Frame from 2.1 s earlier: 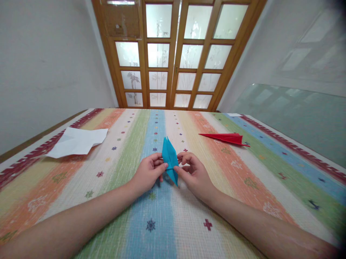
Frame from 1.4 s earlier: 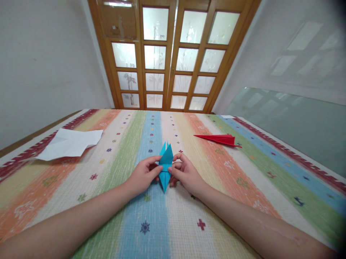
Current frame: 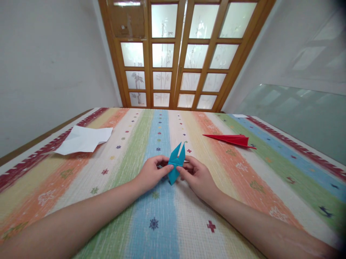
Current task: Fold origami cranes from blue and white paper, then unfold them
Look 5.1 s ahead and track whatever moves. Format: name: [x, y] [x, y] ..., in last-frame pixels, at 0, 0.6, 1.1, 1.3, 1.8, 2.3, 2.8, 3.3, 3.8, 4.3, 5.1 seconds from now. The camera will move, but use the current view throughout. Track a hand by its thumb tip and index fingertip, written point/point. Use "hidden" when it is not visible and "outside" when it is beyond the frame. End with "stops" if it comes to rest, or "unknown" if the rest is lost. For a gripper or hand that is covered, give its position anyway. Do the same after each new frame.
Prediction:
blue origami crane: [176, 163] [177, 168] [184, 162] [182, 165] [181, 176] [182, 182] [182, 190] [183, 193] [186, 195] [189, 195] [191, 196]
left hand: [175, 167]/[174, 165] [175, 166]/[173, 169] [175, 165]/[171, 169] [180, 175]/[175, 184] [171, 161]/[172, 163] [176, 168]/[171, 175] [176, 166]/[175, 164] [177, 171]/[173, 166] [175, 171]/[175, 172] [175, 171]/[180, 173] [171, 174]/[176, 176]
right hand: [177, 168]/[176, 160] [177, 168]/[178, 174] [187, 161]/[189, 168] [185, 165]/[186, 170] [180, 168]/[178, 169] [177, 170]/[175, 168] [177, 180]/[171, 178] [175, 181]/[173, 181] [177, 175]/[180, 178] [180, 172]/[179, 175] [179, 172]/[179, 174]

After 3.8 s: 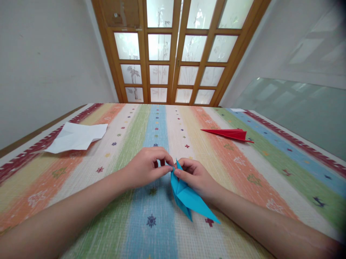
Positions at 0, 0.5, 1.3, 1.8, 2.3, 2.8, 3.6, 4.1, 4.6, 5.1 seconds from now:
blue origami crane: [184, 191] [187, 192] [188, 193] [187, 191] [184, 180] [182, 182] [179, 188] [174, 200] [175, 181] [178, 192]
left hand: [172, 167]/[172, 168] [172, 168]/[177, 169] [168, 171]/[173, 173] [177, 166]/[175, 170] [173, 160]/[169, 163] [174, 157]/[172, 160] [170, 158]/[173, 163] [179, 170]/[180, 176] [164, 152]/[168, 153] [170, 164]/[171, 162]
right hand: [174, 172]/[177, 175] [177, 169]/[176, 171] [176, 169]/[177, 171] [176, 165]/[177, 169] [181, 157]/[177, 161] [175, 165]/[179, 169] [178, 165]/[166, 164] [180, 195]/[172, 186] [174, 172]/[175, 168] [173, 178]/[170, 174]

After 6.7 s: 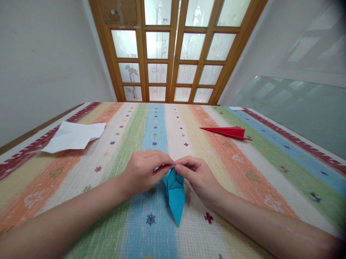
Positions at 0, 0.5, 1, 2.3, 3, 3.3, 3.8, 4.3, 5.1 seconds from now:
blue origami crane: [175, 190] [177, 192] [180, 191] [181, 189] [187, 190] [184, 186] [169, 172] [169, 178] [173, 173]
left hand: [172, 165]/[173, 166] [171, 166]/[174, 167] [170, 167]/[172, 169] [169, 169]/[172, 168] [170, 167]/[172, 166] [175, 164]/[174, 165] [166, 152]/[163, 156] [160, 146]/[163, 154] [156, 144]/[161, 152]
right hand: [173, 167]/[172, 166] [173, 167]/[172, 168] [172, 167]/[170, 167] [172, 167]/[171, 167] [175, 163]/[176, 167] [174, 164]/[173, 165] [176, 160]/[172, 156] [172, 165]/[170, 164] [174, 161]/[173, 164]

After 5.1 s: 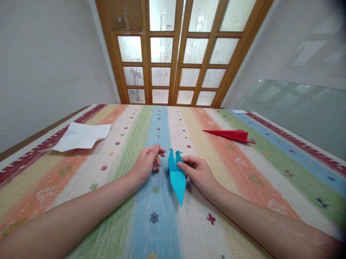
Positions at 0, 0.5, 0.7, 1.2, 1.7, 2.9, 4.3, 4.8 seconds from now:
blue origami crane: [176, 173] [179, 163] [179, 159] [174, 157] [179, 164] [172, 153] [214, 118] [210, 120]
left hand: [161, 145]/[165, 153] [179, 166]/[171, 170] [179, 168]/[175, 170] [174, 161]/[170, 169] [176, 167]/[164, 176] [171, 155]/[167, 164] [169, 154]/[173, 168] [171, 156]/[174, 169]
right hand: [177, 162]/[176, 164] [182, 161]/[181, 160] [183, 162]/[180, 159] [194, 147]/[189, 154] [189, 151]/[191, 166] [196, 143]/[195, 158] [218, 115]/[218, 115] unknown

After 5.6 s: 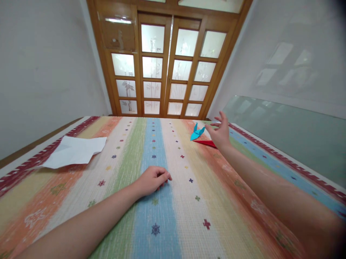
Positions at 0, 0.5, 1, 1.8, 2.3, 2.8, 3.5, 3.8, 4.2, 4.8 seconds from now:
creased white paper sheet: [75, 150] [75, 150] [75, 150] [74, 150] [75, 152] [161, 166] [163, 174] [167, 185] [172, 179] [167, 165]
left hand: [169, 175]/[170, 182] [133, 151]/[131, 149] [99, 160]/[96, 158] [105, 158]/[98, 158] [104, 160]/[98, 160] [145, 145]/[141, 154] [144, 159]/[140, 166] [141, 159]/[141, 155] [153, 166]/[153, 167] [148, 154]/[145, 147]
right hand: [205, 126]/[218, 113] [178, 164]/[180, 152] [179, 164]/[179, 164] [178, 167]/[176, 168] [177, 168]/[175, 168] [187, 166]/[184, 155] [181, 167]/[187, 149] [182, 166]/[189, 149] [185, 161]/[192, 149] [181, 162]/[180, 156]

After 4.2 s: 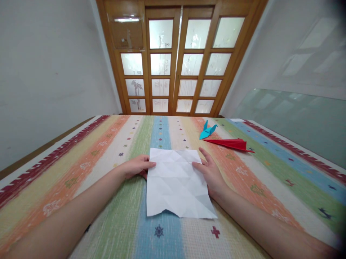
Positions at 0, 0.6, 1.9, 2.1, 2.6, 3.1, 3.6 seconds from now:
creased white paper sheet: [177, 181] [172, 165] [170, 161] [173, 160] [171, 164] [170, 168] [168, 171]
left hand: [158, 165]/[158, 166] [153, 153]/[151, 146] [149, 154]/[151, 153] [150, 155]/[151, 153] [149, 153]/[150, 153] [148, 144]/[147, 147] [149, 157]/[149, 147]
right hand: [192, 162]/[200, 148] [188, 163]/[187, 156] [191, 162]/[189, 152] [192, 159]/[190, 153] [191, 159]/[191, 156] [196, 157]/[195, 161] [185, 168]/[185, 160]

